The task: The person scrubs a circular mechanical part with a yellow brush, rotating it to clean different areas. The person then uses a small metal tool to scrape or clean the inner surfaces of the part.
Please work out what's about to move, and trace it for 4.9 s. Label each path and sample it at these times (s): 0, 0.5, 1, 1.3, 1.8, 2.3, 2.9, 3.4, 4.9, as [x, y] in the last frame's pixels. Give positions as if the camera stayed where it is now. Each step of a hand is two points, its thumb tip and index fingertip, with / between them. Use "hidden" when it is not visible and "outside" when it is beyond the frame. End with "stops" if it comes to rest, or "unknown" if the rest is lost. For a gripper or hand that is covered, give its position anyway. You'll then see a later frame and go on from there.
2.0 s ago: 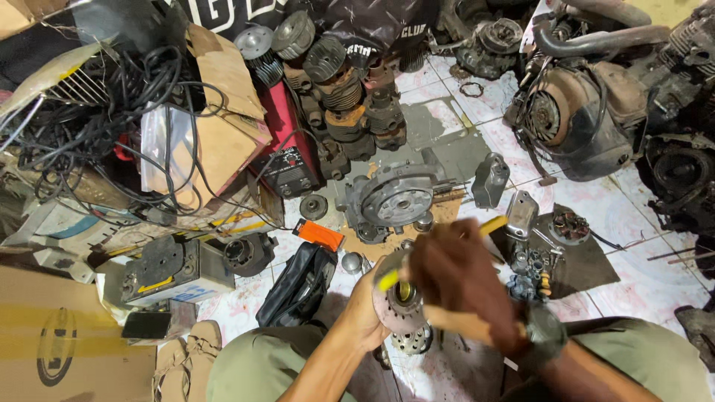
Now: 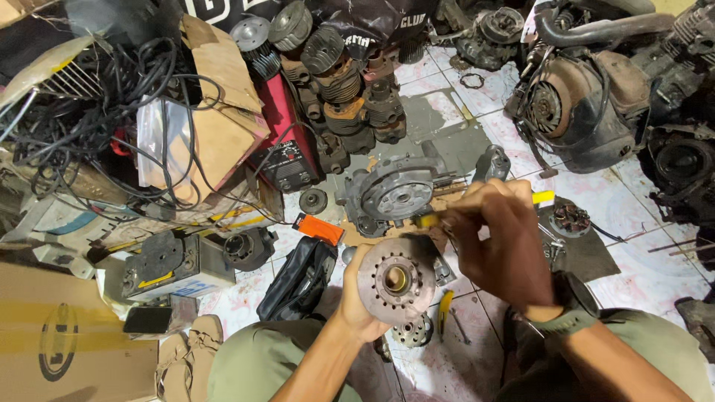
yellow brush: [486, 209] [475, 216] [452, 226] [442, 234] [457, 223] [459, 217] [461, 214] [450, 227] [460, 216]
left hand: [373, 241]/[380, 255] [378, 242]/[384, 256] [387, 241]/[401, 245] [380, 243]/[397, 248] [398, 251]/[401, 249] [388, 251]/[395, 258] [386, 249]/[398, 258] [387, 250]/[400, 256] [396, 254]/[410, 251]
right hand: [443, 214]/[447, 221] [432, 225]/[439, 228] [415, 232]/[428, 245] [413, 237]/[424, 249] [425, 230]/[426, 241] [422, 225]/[430, 239] [419, 226]/[429, 245] [415, 235]/[426, 249] [422, 226]/[427, 246]

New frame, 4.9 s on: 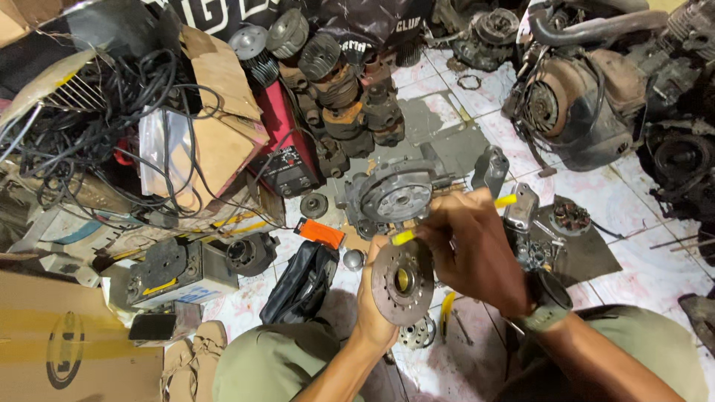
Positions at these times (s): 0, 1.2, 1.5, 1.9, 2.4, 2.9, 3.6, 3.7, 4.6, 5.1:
yellow brush: [455, 219] [456, 222] [455, 232] [439, 254] [450, 243] [458, 227] [443, 249] [436, 256] stops
right hand: [418, 229]/[423, 248] [418, 232]/[425, 243] [428, 245]/[423, 257] [429, 271]/[423, 274] [422, 258]/[423, 274] [425, 248]/[428, 259] [391, 280]/[417, 279] [402, 274]/[419, 277] [413, 259]/[422, 273] [410, 265]/[419, 279]

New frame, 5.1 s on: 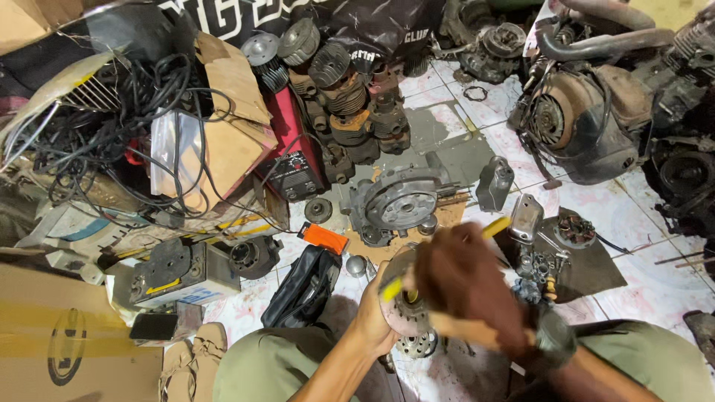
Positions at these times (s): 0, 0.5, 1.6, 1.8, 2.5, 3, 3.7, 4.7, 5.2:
yellow brush: [446, 258] [464, 230] [455, 243] [446, 256] [454, 240] [446, 253] [446, 246] [459, 233] [455, 235]
right hand: [416, 268]/[425, 283] [421, 246]/[426, 256] [420, 253]/[427, 265] [423, 261]/[421, 275] [421, 257]/[431, 264] [416, 265]/[427, 274] [412, 257]/[423, 262] [420, 251]/[427, 259] [416, 251]/[430, 260]

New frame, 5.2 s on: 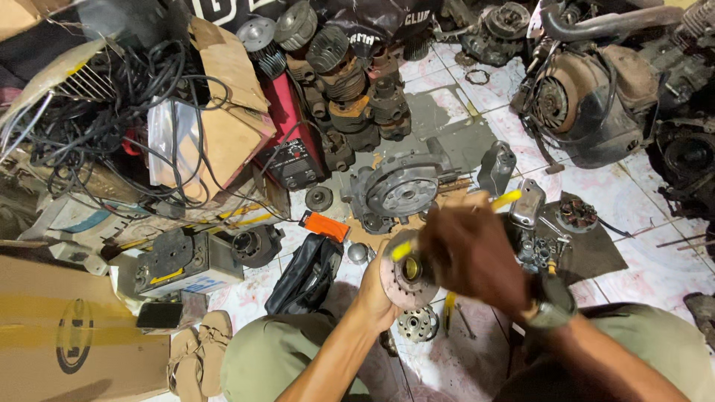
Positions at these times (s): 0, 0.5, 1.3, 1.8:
yellow brush: [457, 224] [439, 249] [444, 247] [462, 225]
right hand: [418, 241]/[432, 249] [429, 258]/[426, 269] [429, 250]/[428, 265] [433, 230]/[424, 246]

